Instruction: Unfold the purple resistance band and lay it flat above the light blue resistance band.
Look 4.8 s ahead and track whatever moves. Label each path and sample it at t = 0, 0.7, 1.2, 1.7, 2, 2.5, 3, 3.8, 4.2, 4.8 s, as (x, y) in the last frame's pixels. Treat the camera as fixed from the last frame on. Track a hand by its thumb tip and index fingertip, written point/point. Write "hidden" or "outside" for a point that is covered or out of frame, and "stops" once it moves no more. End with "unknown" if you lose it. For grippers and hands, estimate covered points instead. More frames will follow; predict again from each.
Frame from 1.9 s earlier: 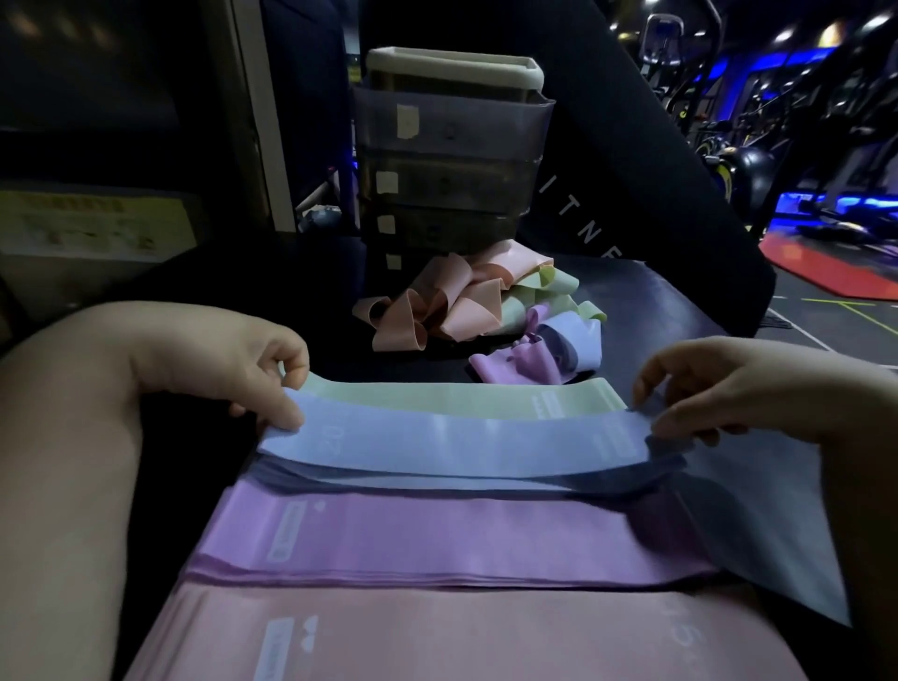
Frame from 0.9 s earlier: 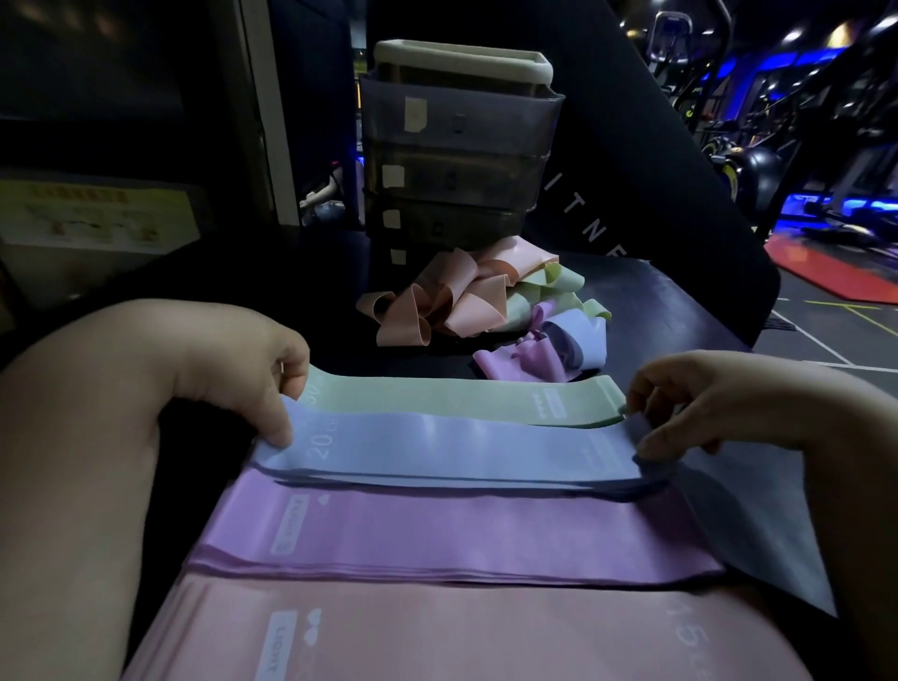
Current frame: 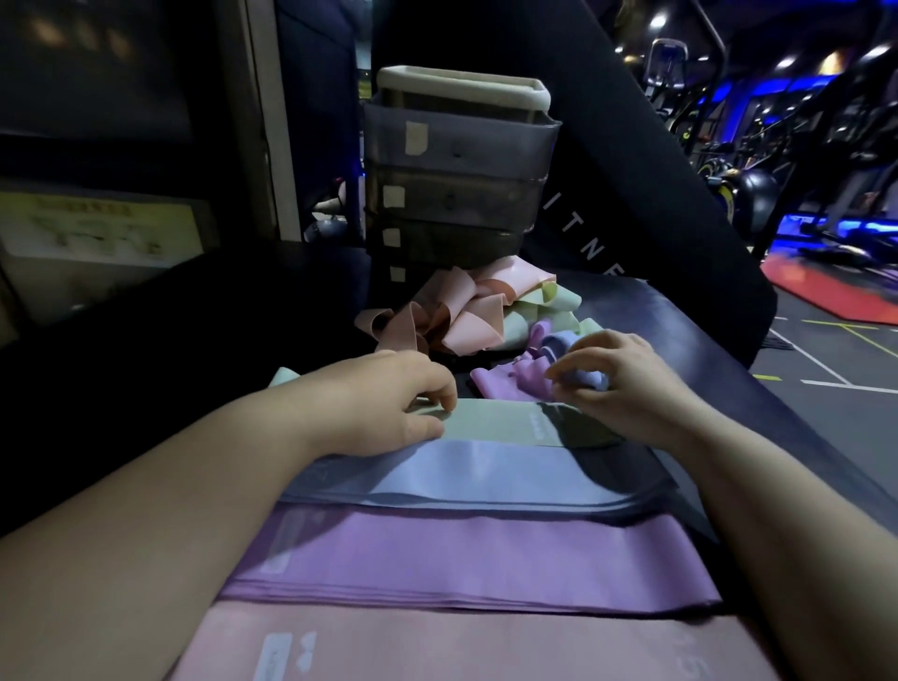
purple resistance band: (515, 378) (530, 362) (539, 311) (504, 330) (493, 336) (495, 340) (489, 358) (537, 324) (523, 380) (502, 428)
left hand: (448, 425)/(456, 411) (450, 425)/(459, 409) (501, 403)/(499, 323) (486, 367)/(496, 337) (487, 372)/(486, 338) (451, 333)/(457, 324) (442, 340)/(449, 332) (397, 328)/(402, 335) (415, 361)/(412, 345) (414, 408)/(395, 399)
right hand: (551, 389)/(541, 381) (559, 375)/(542, 356) (569, 356)/(550, 295) (534, 378)/(516, 314) (559, 347)/(531, 326) (567, 393)/(550, 319) (587, 369)/(578, 377) (704, 316)/(675, 309) (642, 328)/(668, 347) (571, 376)/(572, 373)

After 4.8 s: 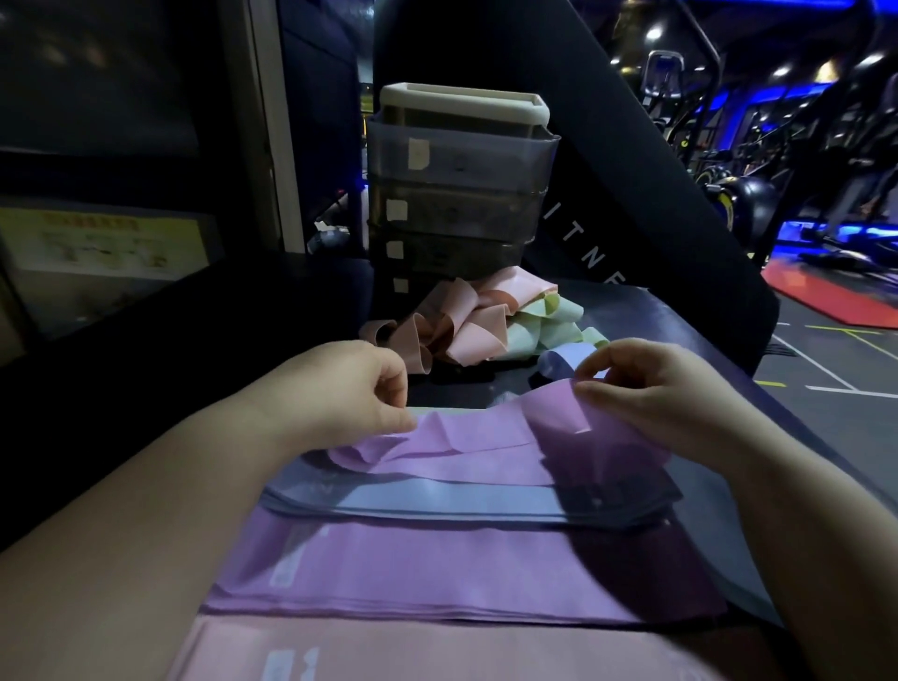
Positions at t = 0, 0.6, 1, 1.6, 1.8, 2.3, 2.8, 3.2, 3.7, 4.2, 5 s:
purple resistance band: (505, 438) (522, 412) (527, 339) (508, 354) (503, 364) (491, 341) (490, 342) (493, 345) (512, 325) (495, 387) (490, 473)
left hand: (418, 419)/(399, 410) (449, 428)/(464, 433) (406, 324)/(423, 317) (344, 276)/(359, 268) (346, 287)/(366, 282) (317, 238)/(305, 257) (334, 295)/(328, 279) (332, 313)/(332, 300) (330, 305)/(344, 306) (329, 379)/(352, 326) (291, 471)/(299, 427)
right hand: (572, 386)/(574, 383) (619, 351)/(589, 338) (639, 365)/(624, 321) (588, 403)/(645, 421) (602, 417)/(635, 441) (692, 366)/(639, 369) (673, 368)/(659, 341) (645, 372)/(652, 364) (711, 338)/(704, 330) (706, 401)/(648, 345) (761, 512)/(715, 489)

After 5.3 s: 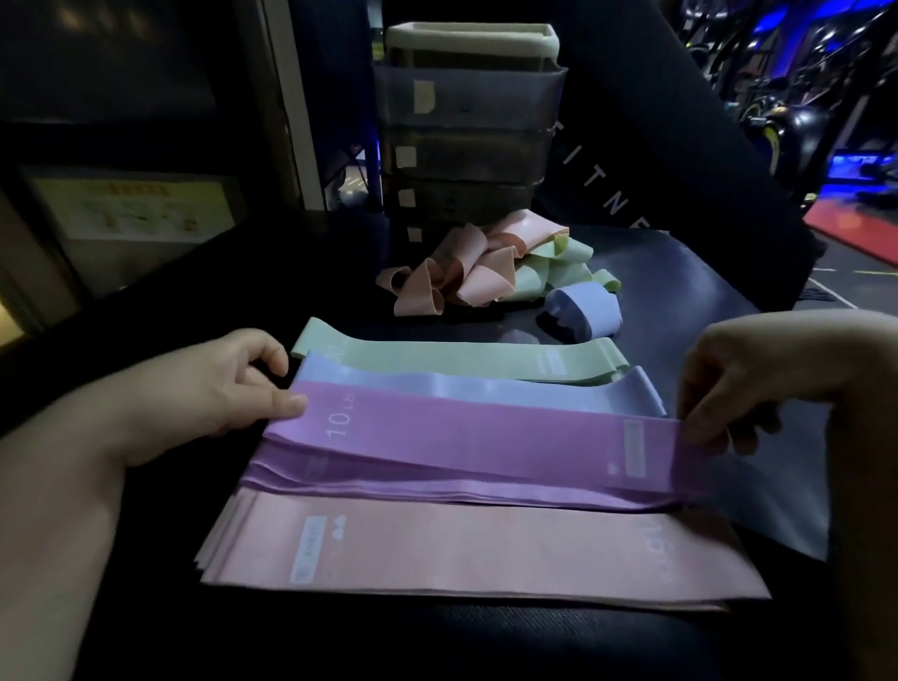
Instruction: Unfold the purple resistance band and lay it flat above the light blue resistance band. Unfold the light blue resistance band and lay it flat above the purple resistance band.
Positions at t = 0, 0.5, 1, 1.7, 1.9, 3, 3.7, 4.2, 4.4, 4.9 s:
purple resistance band: (484, 440) (473, 452) (482, 460) (474, 470) stops
light blue resistance band: (584, 310) (584, 310) (584, 310) (584, 310) (584, 310) (594, 300) (568, 233) (531, 281) (518, 273) (503, 249)
left hand: (306, 430)/(291, 377) (308, 404)/(280, 383) (301, 465)/(288, 399) (307, 422)/(278, 383) (324, 358)/(291, 331) (586, 311)/(567, 314) (579, 293)/(574, 263) (542, 291)/(501, 301) (505, 286)/(476, 285) (449, 235)/(461, 223)
right hand: (683, 443)/(696, 447) (661, 439)/(681, 441) (663, 438)/(701, 442) (662, 437)/(696, 432) (660, 374)/(672, 390) (593, 317)/(599, 285) (580, 268)/(584, 222) (543, 312)/(537, 257) (551, 308)/(532, 258) (588, 297)/(547, 259)

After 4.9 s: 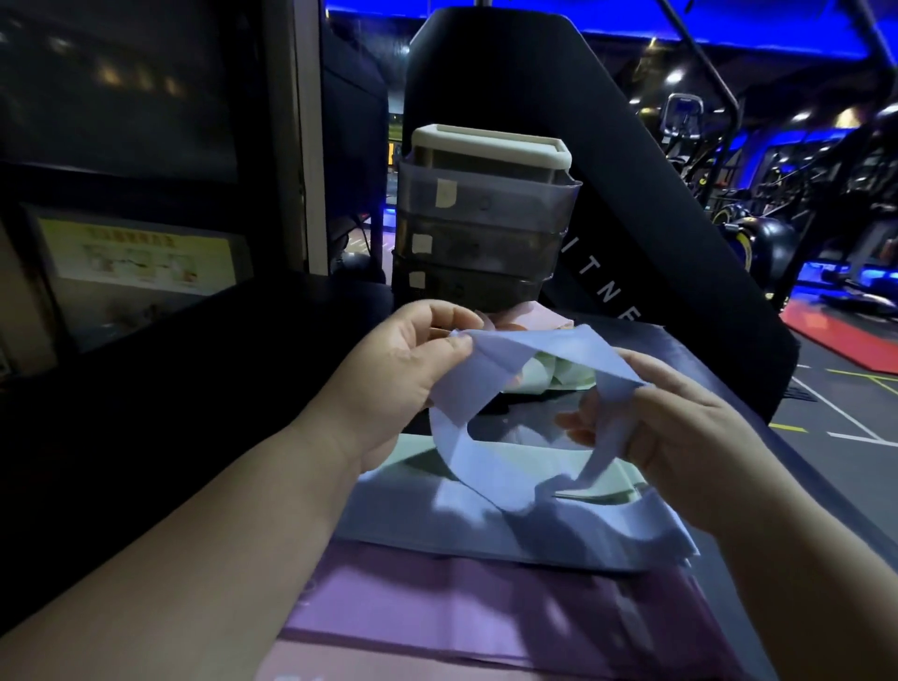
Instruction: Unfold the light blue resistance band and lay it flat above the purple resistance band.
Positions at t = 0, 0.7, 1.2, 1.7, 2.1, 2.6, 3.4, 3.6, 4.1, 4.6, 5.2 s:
light blue resistance band: (526, 358) (536, 354) (515, 375) (519, 397) (511, 395) (534, 384) (516, 383) (520, 396) (525, 413) (590, 368) (504, 484)
left hand: (469, 336)/(484, 328) (472, 362)/(477, 348) (431, 310)/(430, 333) (395, 288)/(401, 301) (400, 293)/(400, 306) (414, 303)/(407, 312) (368, 279)/(372, 271) (389, 353)/(392, 285) (399, 330)/(415, 323) (431, 304)/(439, 305) (324, 435)/(327, 416)
right hand: (609, 411)/(572, 374) (612, 371)/(603, 385) (643, 431)/(587, 402) (602, 533)/(593, 462) (622, 406)/(614, 375) (656, 384)/(606, 376) (658, 501)/(635, 394) (647, 461)/(631, 400) (650, 391)/(654, 379) (718, 371)/(711, 368) (633, 466)/(634, 462)

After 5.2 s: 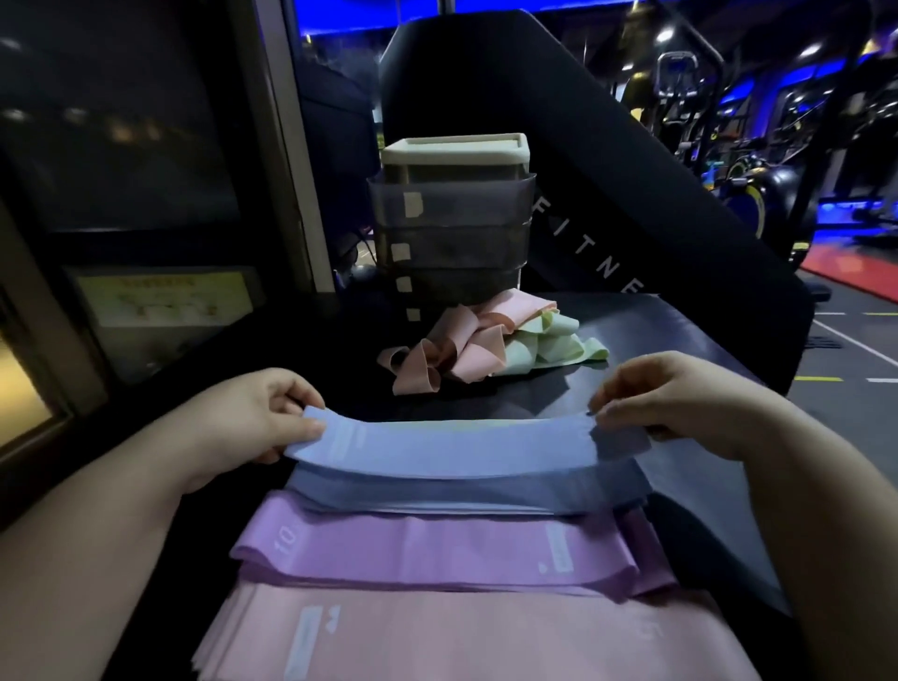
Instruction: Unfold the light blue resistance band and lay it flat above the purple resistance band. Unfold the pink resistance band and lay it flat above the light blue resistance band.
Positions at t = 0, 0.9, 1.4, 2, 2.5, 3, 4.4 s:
purple resistance band: (435, 550) (431, 548) (467, 551) stops
light blue resistance band: (466, 448) (453, 469) (459, 469) (457, 469) (458, 469) (460, 480) (472, 486)
left hand: (323, 428)/(324, 413) (309, 447)/(293, 446) (308, 454)/(298, 459) (309, 451)/(290, 471) (314, 454)/(295, 463) (295, 456)/(283, 464) (287, 521)/(248, 539)
right hand: (591, 423)/(591, 419) (580, 517)/(635, 503) (615, 539)/(650, 511) (589, 434)/(640, 446) (592, 444)/(619, 441) (598, 441)/(623, 443) (594, 465)/(605, 440)

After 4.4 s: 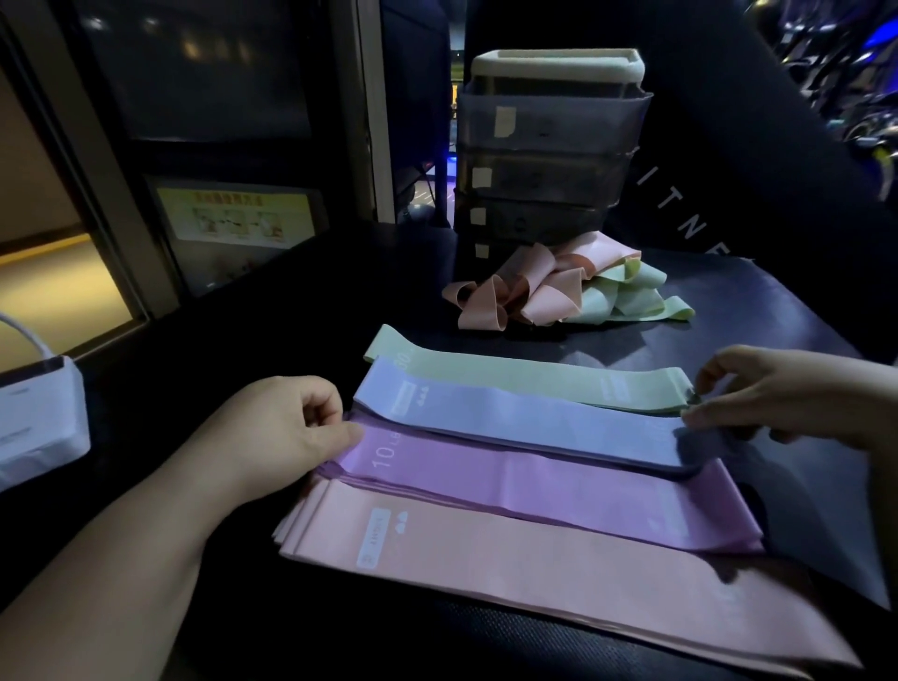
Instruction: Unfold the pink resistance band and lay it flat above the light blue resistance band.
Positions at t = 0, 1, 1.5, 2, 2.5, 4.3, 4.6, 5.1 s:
pink resistance band: (553, 296) (564, 291) (612, 254) (581, 299) (571, 291) (578, 298) (577, 307) (580, 290)
left hand: (358, 430)/(324, 440) (557, 309)/(542, 265) (613, 258)/(621, 262) (587, 268)/(602, 254) (527, 337)/(528, 270) (471, 274)/(456, 279) (487, 277)/(455, 298) (462, 260)/(449, 283)
right hand: (676, 424)/(691, 401) (644, 349)/(656, 347) (639, 340)/(659, 281) (619, 335)/(623, 329) (655, 294)/(646, 309) (736, 298)/(757, 322) (753, 286)/(766, 313) (759, 335)/(706, 296)

